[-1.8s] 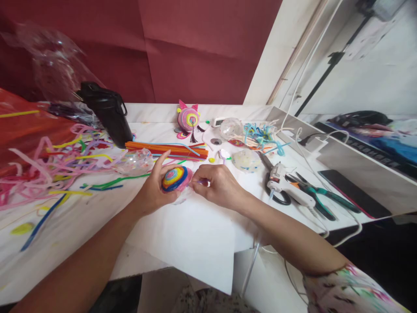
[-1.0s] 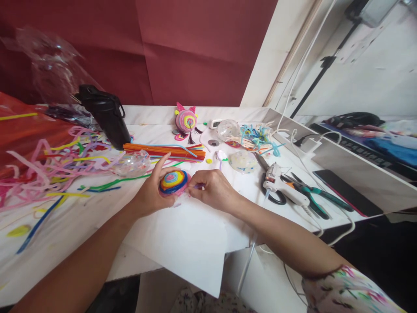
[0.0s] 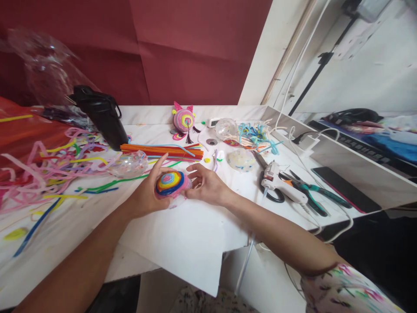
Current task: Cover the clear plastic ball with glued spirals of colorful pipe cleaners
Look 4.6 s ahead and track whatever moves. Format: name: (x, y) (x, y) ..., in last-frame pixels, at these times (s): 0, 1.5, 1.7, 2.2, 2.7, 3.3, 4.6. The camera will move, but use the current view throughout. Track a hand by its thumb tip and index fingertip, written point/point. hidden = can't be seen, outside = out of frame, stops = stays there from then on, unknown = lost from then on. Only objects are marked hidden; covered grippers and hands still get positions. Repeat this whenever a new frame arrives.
left hand: (174, 198)/(168, 152) (171, 199)/(166, 155) (170, 199)/(165, 156) (171, 202)/(168, 156) (171, 199)/(166, 155) (169, 199)/(161, 154) (167, 197)/(159, 152)
right hand: (179, 196)/(183, 173) (178, 200)/(184, 177) (178, 200)/(185, 176) (178, 200)/(184, 177) (178, 199)/(185, 177) (175, 199)/(187, 177) (177, 189)/(186, 186)

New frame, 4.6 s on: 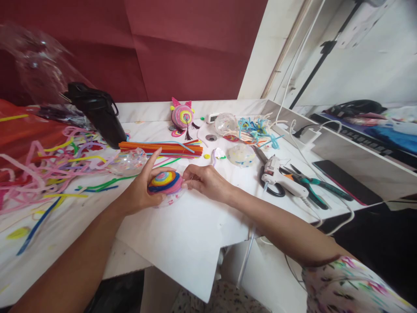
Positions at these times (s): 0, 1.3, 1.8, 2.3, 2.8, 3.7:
light purple pipe cleaner: (212, 162) (199, 186) (198, 187) (198, 188) (200, 188) (206, 177)
left hand: (167, 194)/(158, 149) (172, 195)/(158, 146) (173, 195)/(158, 148) (169, 196)/(166, 152) (171, 197)/(165, 149) (170, 185)/(155, 145)
right hand: (176, 186)/(186, 182) (177, 178)/(191, 169) (177, 178)/(191, 169) (182, 177)/(192, 169) (181, 181)/(192, 173) (194, 196)/(193, 202)

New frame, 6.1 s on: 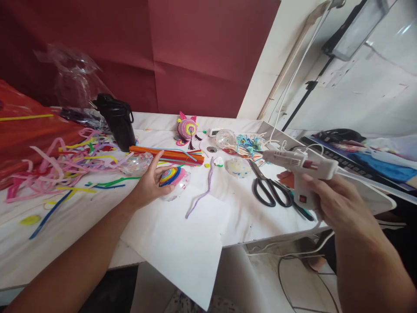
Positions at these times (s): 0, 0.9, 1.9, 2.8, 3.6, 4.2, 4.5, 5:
white hot glue gun: (305, 169) (214, 199) (214, 202) (217, 199) (222, 194) (223, 197) (227, 194) (231, 191)
right hand: (295, 171)/(290, 173) (217, 214)/(211, 196) (216, 216)/(211, 198) (218, 214)/(211, 196) (221, 210)/(213, 192) (222, 214)/(216, 194) (226, 210)/(219, 192) (230, 205)/(220, 197)

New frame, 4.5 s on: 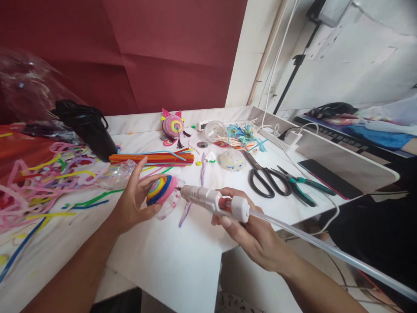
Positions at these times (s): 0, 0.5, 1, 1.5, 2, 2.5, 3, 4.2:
white hot glue gun: (216, 201) (221, 197) (223, 197) (225, 198) (226, 197) (229, 195) (233, 205) (220, 233)
left hand: (162, 202)/(144, 157) (162, 204)/(143, 156) (162, 207)/(144, 157) (162, 209)/(145, 158) (161, 212)/(148, 158) stops
right hand: (218, 218)/(211, 195) (221, 212)/(212, 201) (223, 213)/(213, 196) (226, 214)/(215, 195) (225, 214)/(216, 195) (228, 210)/(216, 197) (233, 226)/(220, 197) (220, 252)/(212, 222)

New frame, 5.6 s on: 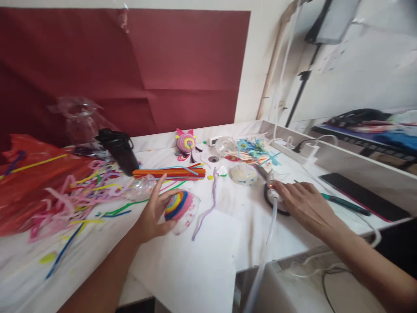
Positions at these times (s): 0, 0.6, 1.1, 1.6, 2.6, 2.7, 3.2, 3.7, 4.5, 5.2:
light purple pipe cleaner: (214, 203) (214, 203) (216, 203) (223, 198) (204, 208) (204, 208) (201, 209) (200, 209) (200, 211) (206, 206)
left hand: (177, 220)/(163, 174) (180, 226)/(164, 173) (176, 212)/(161, 170) (179, 211)/(161, 170) (182, 212)/(163, 172) stops
right hand: (286, 195)/(272, 186) (283, 197)/(271, 191) (223, 209)/(216, 208) (199, 225)/(199, 231) (192, 207)/(190, 211) (191, 207)/(190, 212) (192, 208)/(190, 213) (193, 210)/(191, 215) (190, 215)/(188, 217) (195, 210)/(192, 212)

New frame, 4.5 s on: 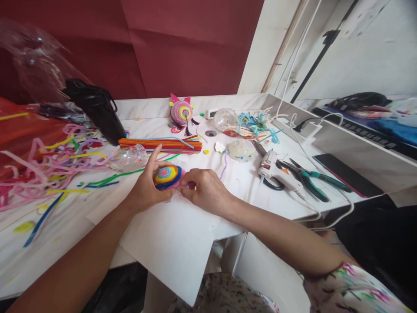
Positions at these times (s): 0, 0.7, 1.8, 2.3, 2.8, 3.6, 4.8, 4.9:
clear ball with rainbow pipe cleaner spiral: (169, 179) (169, 181) (170, 182) (171, 185) (173, 189) (170, 194) (165, 196) (165, 196)
light purple pipe cleaner: (193, 185) (200, 179) (208, 174) (210, 174) (198, 183) (192, 188) (175, 196) (176, 196)
left hand: (175, 189)/(160, 144) (174, 189)/(159, 144) (172, 194)/(159, 140) (170, 199)/(160, 141) (170, 203)/(165, 144) (157, 208)/(161, 147) (143, 207)/(156, 146) (144, 210)/(157, 145)
right hand: (182, 189)/(179, 190) (187, 184)/(184, 186) (182, 188)/(191, 182) (181, 188)/(192, 182) (185, 194)/(194, 187) (186, 198)/(192, 184) (185, 196)/(189, 190) (185, 195)/(188, 190)

